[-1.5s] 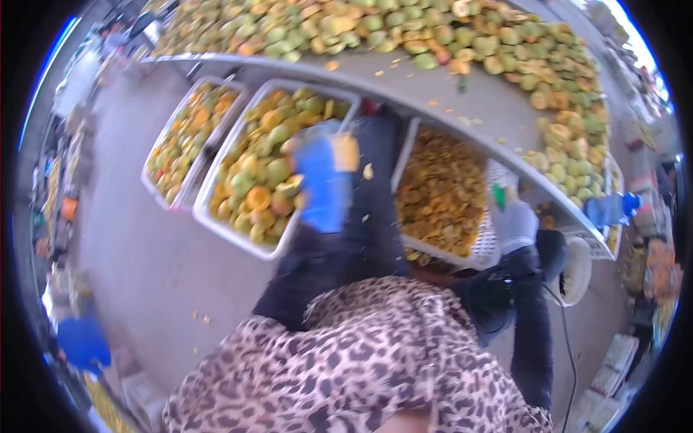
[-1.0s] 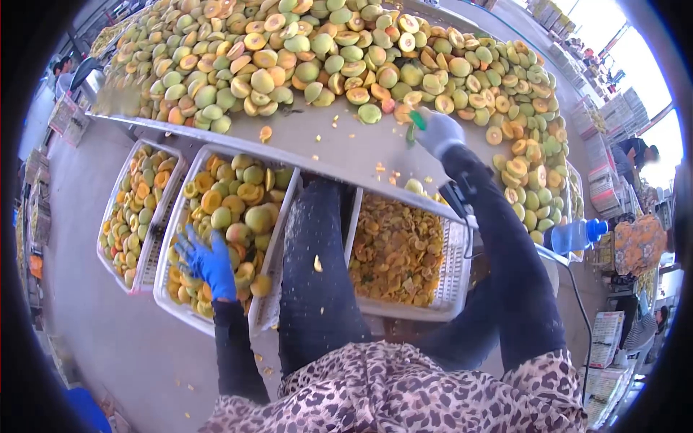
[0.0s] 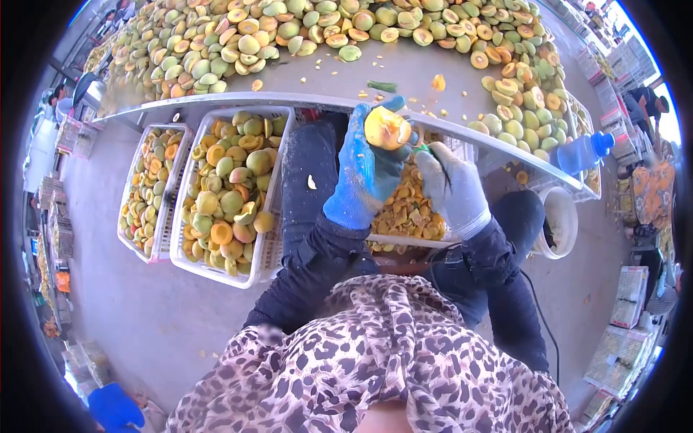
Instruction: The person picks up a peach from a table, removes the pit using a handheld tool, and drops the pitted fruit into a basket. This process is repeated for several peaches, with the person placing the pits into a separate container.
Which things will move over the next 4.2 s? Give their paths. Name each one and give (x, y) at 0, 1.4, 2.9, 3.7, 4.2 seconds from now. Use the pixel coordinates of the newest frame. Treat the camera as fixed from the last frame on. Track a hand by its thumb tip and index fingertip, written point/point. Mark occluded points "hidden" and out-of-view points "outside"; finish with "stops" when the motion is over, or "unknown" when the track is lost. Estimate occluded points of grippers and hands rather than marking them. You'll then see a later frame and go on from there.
green-handled pitting tool: (423, 150) (444, 157) (409, 147) (416, 195) (418, 212)
yellow-green peach half: (350, 52) (350, 52) (384, 145) (397, 155) (395, 162)
left hand: (368, 113)/(395, 104) (212, 187)/(190, 187) (354, 125)/(384, 116) (405, 126)/(430, 148) (407, 135)/(432, 158)
right hand: (421, 157)/(425, 156) (432, 164)/(440, 161) (399, 154)/(415, 135) (420, 191)/(418, 226) (419, 196)/(419, 236)

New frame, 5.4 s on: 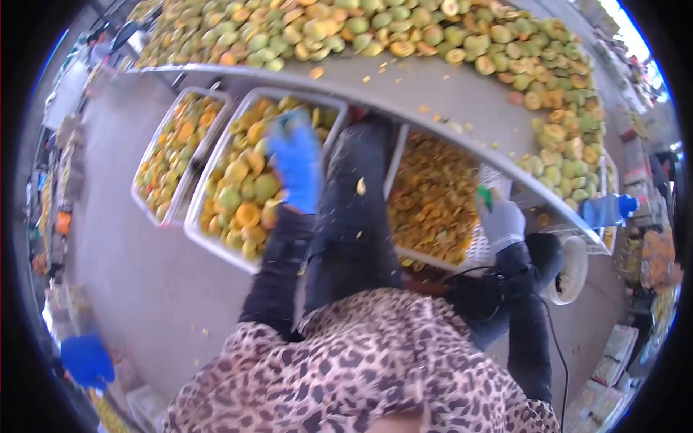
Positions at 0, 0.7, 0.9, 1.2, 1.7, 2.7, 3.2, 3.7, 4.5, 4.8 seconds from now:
green-handled pitting tool: (485, 197) (441, 64) (423, 77) (453, 167) (458, 232) (516, 119) (473, 44) (423, 125) (454, 214) (458, 227)
yellow peach half: hidden (442, 78) (409, 96) (431, 142) (455, 185) hidden hidden hidden hidden hidden
pale yellow peach half: hidden hidden hidden hidden hidden hidden (479, 39) (404, 106) (452, 178) (456, 188)
left hand: (305, 127)/(302, 128) (282, 108)/(284, 99) (385, 90)/(394, 84) (438, 162)/(419, 116) (443, 142)/(469, 167) (261, 154)/(244, 144) (270, 138)/(259, 124) (384, 97)/(406, 94) (468, 177)/(461, 136) (471, 195)/(465, 137)
right hand: (477, 196)/(490, 197) (443, 71)/(448, 67) (413, 91)/(411, 86) (444, 173)/(458, 175) (459, 209)/(454, 246) (507, 123)/(518, 120) (467, 50)/(479, 43) (411, 131)/(429, 116) (456, 204)/(447, 225) (465, 208)/(457, 250)

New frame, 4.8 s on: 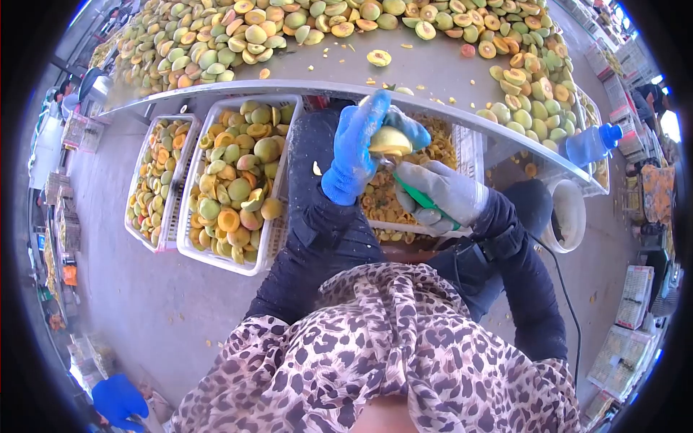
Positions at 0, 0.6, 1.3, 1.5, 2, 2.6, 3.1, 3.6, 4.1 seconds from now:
green-handled pitting tool: (405, 182) (443, 147) (463, 125) (414, 65) (345, 75) (392, 147) (404, 174) (413, 171) (427, 196)
pale yellow peach half: (390, 143) (376, 123) hidden hidden hidden hidden hidden hidden hidden
yellow peach half: (379, 57) (379, 57) (379, 57) (379, 57) (337, 79) (374, 126) (385, 136) (396, 138) (422, 155)
left hand: (406, 146)/(388, 92) (344, 96)/(378, 102) (235, 160)/(228, 158) (226, 187)/(204, 189) (298, 85)/(312, 76) (348, 108)/(363, 92) (350, 101)/(392, 107) (369, 98)/(406, 103) (407, 107)/(434, 134)
right hand: (406, 161)/(412, 207) (430, 148)/(444, 158) (447, 126)/(458, 118) (408, 73)/(415, 64) (340, 80)/(351, 64) (391, 156)/(396, 163) (409, 156)/(404, 201) (418, 166)/(410, 189) (433, 166)/(426, 210)

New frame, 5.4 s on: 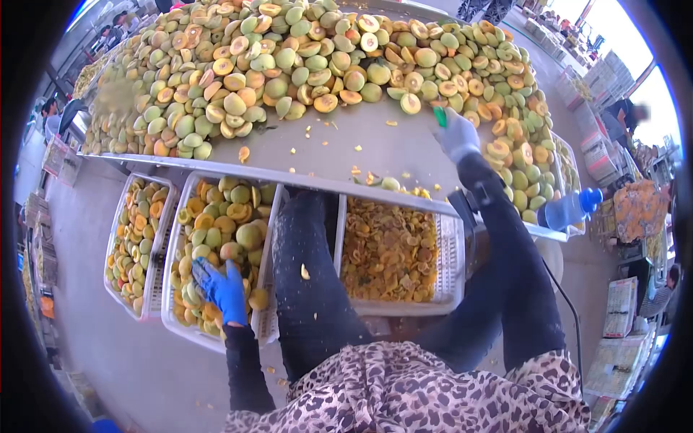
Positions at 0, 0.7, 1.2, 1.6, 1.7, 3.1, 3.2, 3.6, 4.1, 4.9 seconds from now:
green-handled pitting tool: (441, 117) (383, 191) (423, 275) (433, 281) (434, 282) (428, 324) (427, 327) (428, 318) (427, 263) (451, 249)
yellow-green peach half: hidden (356, 183) (401, 251) (409, 269) (408, 266) (429, 299) (430, 304) (373, 242) (376, 262) hidden
peach pit: hidden hidden (404, 255) (416, 269) (416, 266) (428, 305) (427, 301) (425, 288) (409, 251) hidden
left hand: (223, 263)/(199, 256) (329, 175)/(350, 160) (375, 230)/(405, 216) (392, 247)/(422, 228) (387, 240)/(419, 225) (440, 256)/(450, 280) (444, 264)/(447, 282) (346, 217)/(384, 210) (353, 233)/(389, 240) (201, 270)/(188, 263)
right hand: (430, 127)/(442, 116) (366, 205)/(379, 178) (415, 287)/(427, 282) (425, 292)/(440, 288) (426, 293)/(441, 290) (428, 312)/(422, 337) (429, 312)/(427, 342) (439, 297)/(420, 332) (419, 273)/(431, 264) (444, 253)/(456, 245)

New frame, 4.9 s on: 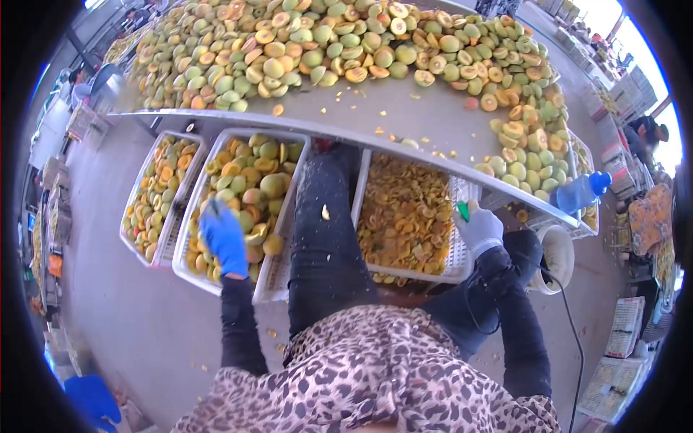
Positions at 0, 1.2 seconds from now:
green-handled pitting tool: (463, 210) (418, 152)
pale yellow peach half: (424, 78) (373, 149)
left hand: (223, 206)/(211, 200) (360, 125)/(376, 118)
right hand: (456, 212)/(468, 208) (413, 159)/(424, 158)

